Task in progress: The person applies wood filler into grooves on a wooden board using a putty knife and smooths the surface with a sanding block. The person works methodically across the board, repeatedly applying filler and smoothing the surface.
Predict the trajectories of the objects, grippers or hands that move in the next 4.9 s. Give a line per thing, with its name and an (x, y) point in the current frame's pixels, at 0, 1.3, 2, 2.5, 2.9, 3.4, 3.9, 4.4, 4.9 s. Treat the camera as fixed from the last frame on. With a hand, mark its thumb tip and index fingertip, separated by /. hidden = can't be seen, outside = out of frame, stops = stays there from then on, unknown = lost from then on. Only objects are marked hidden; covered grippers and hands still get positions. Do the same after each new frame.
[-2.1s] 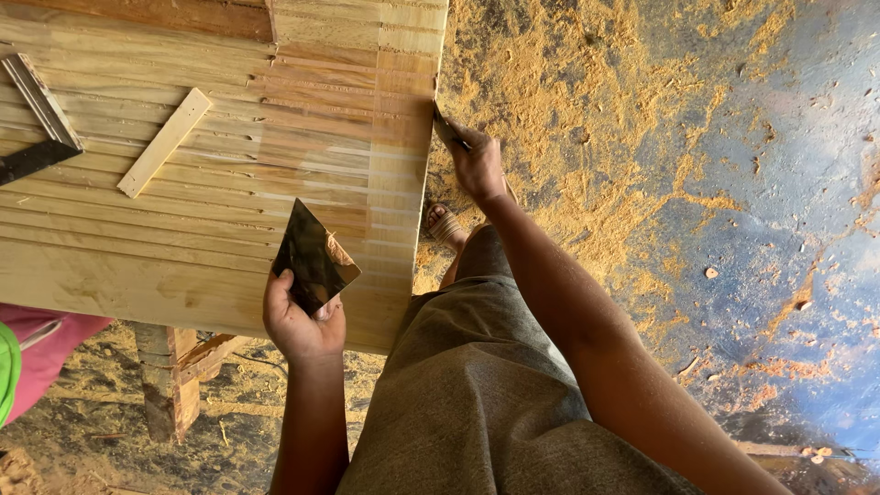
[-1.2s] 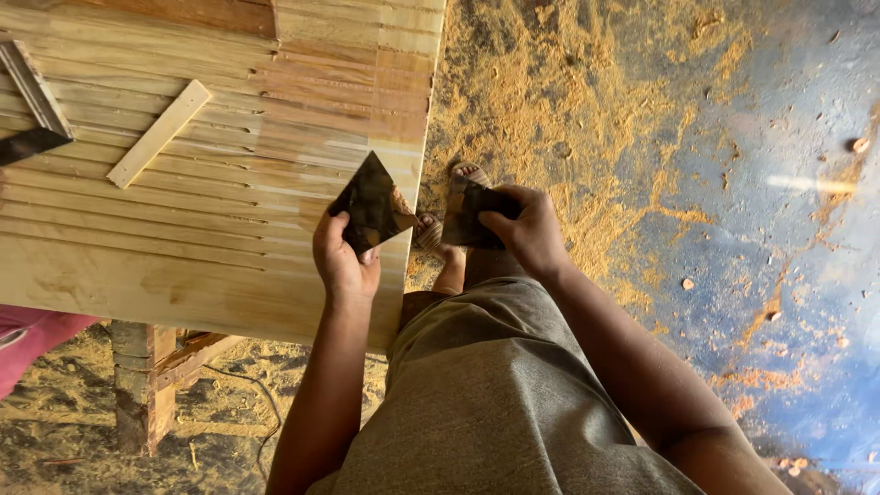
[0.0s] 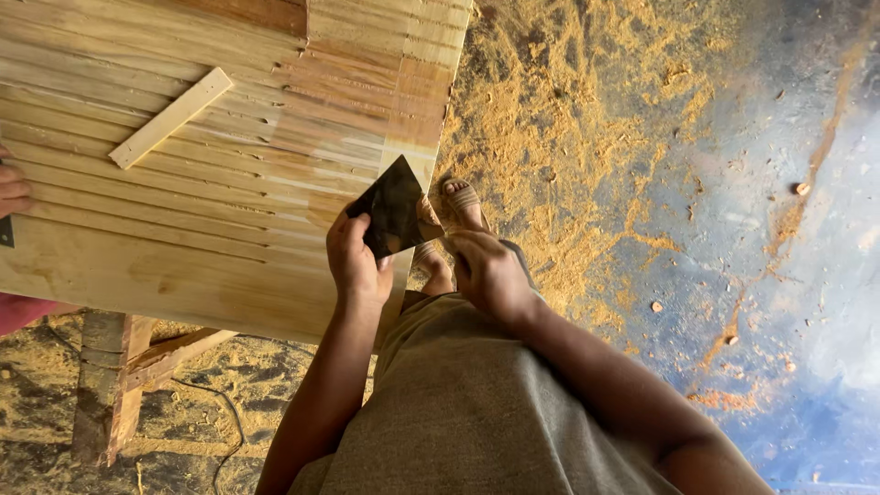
large metal scraper plate with filler: (395, 210) (362, 138) (386, 152) (643, 184) (648, 89) (648, 38) (634, 28) (626, 32) (622, 31)
small metal putty scraper: (474, 245) (480, 97) (462, 123) (419, 54) (419, 96) (443, 92) (440, 82) (442, 87) (433, 87)
left hand: (363, 212)/(374, 204) (336, 149)/(342, 142) (389, 185)/(382, 173) (668, 193)/(683, 183) (678, 88)/(674, 88) (677, 25)/(673, 28) (661, 19)/(655, 25) (653, 23)/(648, 31) (650, 23)/(644, 29)
right hand: (459, 251)/(456, 238) (485, 84)/(477, 80) (453, 120)/(441, 128) (418, 53)/(411, 78) (413, 97)/(440, 102) (432, 89)/(456, 81) (431, 74)/(451, 71) (441, 82)/(451, 76) (431, 74)/(443, 75)

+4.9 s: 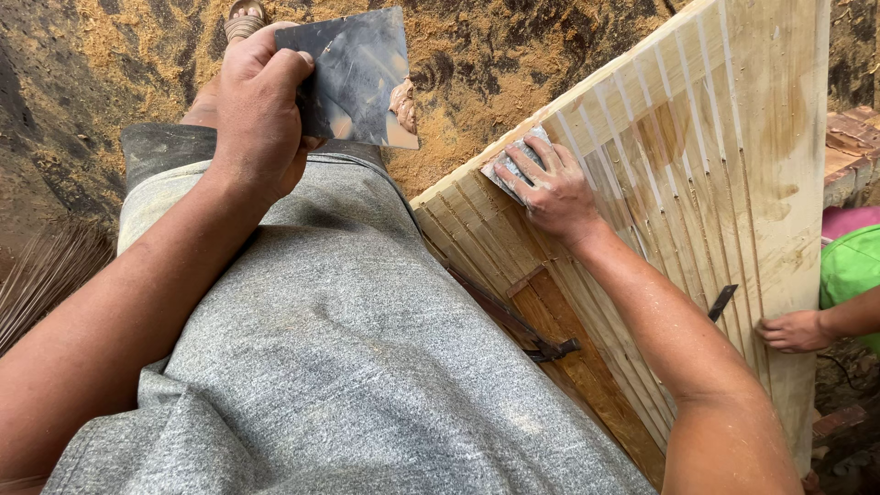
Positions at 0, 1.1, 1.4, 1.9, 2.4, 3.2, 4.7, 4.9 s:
large metal scraper plate with filler: (349, 80) (438, 35) outside outside outside outside outside outside
small metal putty scraper: (521, 165) (525, 150) (561, 142) (629, 44) (594, 41) (689, 46) outside outside
left hand: (305, 59)/(319, 59) outside outside outside outside outside outside outside
right hand: (516, 177)/(500, 166) (513, 174)/(534, 134) (540, 175)/(561, 153) (601, 58)/(633, 40) (598, 26)/(610, 32) (721, 74)/(718, 63) outside outside

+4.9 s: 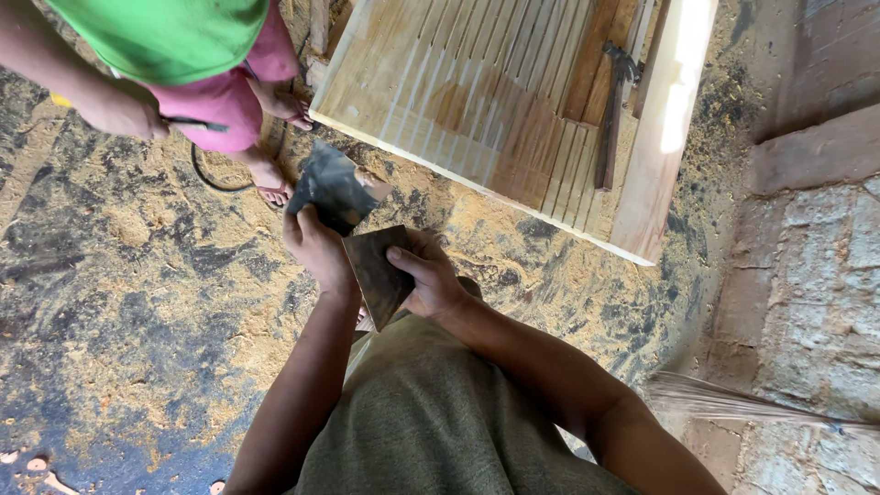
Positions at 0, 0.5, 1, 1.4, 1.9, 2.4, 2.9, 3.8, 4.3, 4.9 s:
large metal scraper plate with filler: (334, 190) (336, 178) (347, 174) (311, 152) (368, 109) (367, 135) (350, 118) (355, 105) (362, 42) (361, 38)
small metal putty scraper: (382, 274) (385, 272) (381, 258) (399, 215) (366, 226) hidden hidden hidden (427, 106) (392, 59)
left hand: (309, 209)/(319, 201) (310, 199)/(322, 201) (318, 182)/(329, 186) (278, 159)/(288, 142) (345, 100)/(358, 91) (339, 117)/(343, 117) (341, 104)/(344, 106) (337, 85)/(342, 86) (334, 22)/(353, 18) (340, 19)/(350, 29)
right hand: (394, 252)/(377, 244) (391, 247)/(379, 239) (394, 235)/(380, 227) (408, 198)/(399, 196) (360, 205)/(365, 210) (372, 217)/(384, 222) (379, 185)/(388, 193) (370, 181)/(376, 184) (426, 104)/(424, 104) (407, 60)/(386, 52)

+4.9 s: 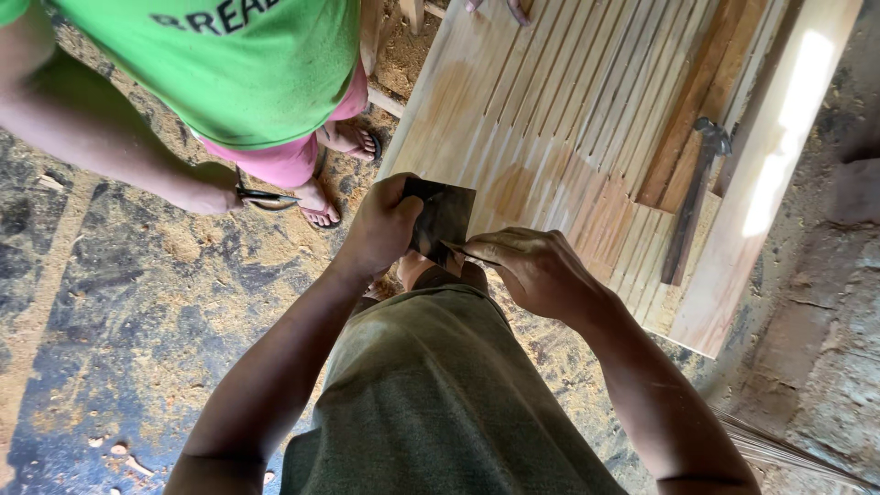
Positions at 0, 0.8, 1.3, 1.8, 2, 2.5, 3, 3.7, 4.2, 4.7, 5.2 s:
large metal scraper plate with filler: (437, 220) (520, 98) (501, 113) (427, 80) (427, 104) (472, 157) (477, 184) (478, 192) stops
small metal putty scraper: (472, 254) (592, 160) (553, 124) (518, 126) (541, 97) (511, 86) (507, 99) (510, 99) (516, 79) (516, 86) (525, 65)
left hand: (415, 203)/(424, 206) (490, 92)/(505, 81) (480, 95)/(487, 96) (405, 76)/(412, 71) (402, 103)/(409, 93) (454, 169)/(453, 157) (460, 198)/(460, 191) (461, 204)/(462, 198) (461, 204)/(461, 197) (459, 210)/(458, 204) (460, 211)/(459, 201)
right hand: (488, 255)/(465, 248) (589, 158)/(578, 142) (575, 122)/(549, 111) (528, 129)/(515, 123) (547, 88)/(533, 85) (516, 76)/(505, 82) (505, 99)/(496, 104) (509, 109)/(503, 109) (510, 91)/(506, 90) (518, 100)/(507, 100) (525, 77)/(514, 76)

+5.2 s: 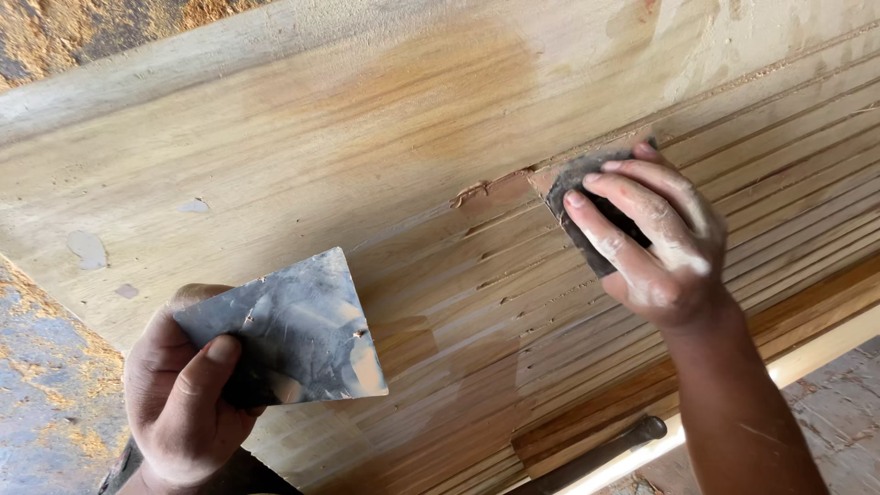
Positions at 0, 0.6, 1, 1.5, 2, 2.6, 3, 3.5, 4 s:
large metal scraper plate with filler: (291, 331) (283, 331) (343, 322) (348, 413) (256, 380) (311, 303) (308, 308) (305, 309) (389, 327)
small metal putty scraper: (601, 201) (580, 195) (556, 330) outside outside (583, 211) (591, 193) (587, 191) (601, 381)
left hand: (218, 351)/(244, 313) (207, 343)/(231, 319) (283, 327)/(300, 298) (271, 396)/(306, 373) (171, 370)/(208, 332) (256, 324)/(260, 294) (247, 334)/(248, 305) (246, 333)/(249, 311) (340, 332)/(346, 299)
right hand: (576, 213)/(566, 198) (567, 215)/(545, 203) (575, 341)/(575, 301) (429, 485)/(419, 443) outside (631, 217)/(586, 199) (565, 205)/(557, 192) (573, 209)/(553, 199) (598, 414)/(601, 380)

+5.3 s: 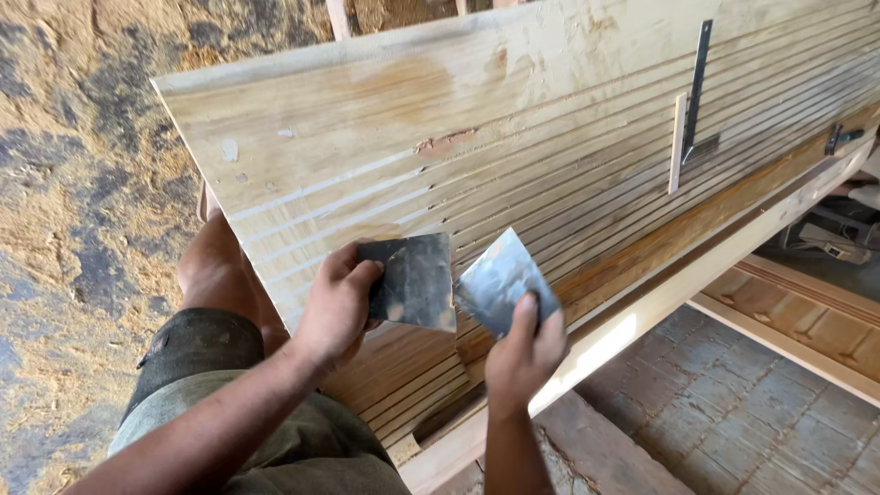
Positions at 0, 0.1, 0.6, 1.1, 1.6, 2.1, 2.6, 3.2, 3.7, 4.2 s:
large metal scraper plate with filler: (408, 281) (409, 274) (407, 297) (336, 139) (351, 133) (345, 138) (346, 138) (341, 127) (330, 126) (394, 166)
small metal putty scraper: (506, 285) (494, 296) (480, 310) (487, 258) (497, 139) (494, 145) (493, 148) (456, 139) (425, 179) (475, 217)
left hand: (377, 262)/(393, 254) (379, 262)/(392, 257) (384, 274)/(389, 266) (305, 139)/(314, 126) (319, 140)/(320, 122) (322, 142)/(311, 136) (317, 146)/(314, 133) (308, 135)/(313, 124) (298, 133)/(301, 120) (367, 155)/(376, 148)
right hand: (526, 299)/(516, 300) (511, 315)/(504, 313) (488, 317)/(486, 306) (498, 256)/(494, 253) (506, 140)/(497, 132) (483, 157)/(478, 145) (499, 161)/(479, 152) (455, 157)/(456, 129) (427, 182)/(421, 163) (477, 218)/(474, 197)

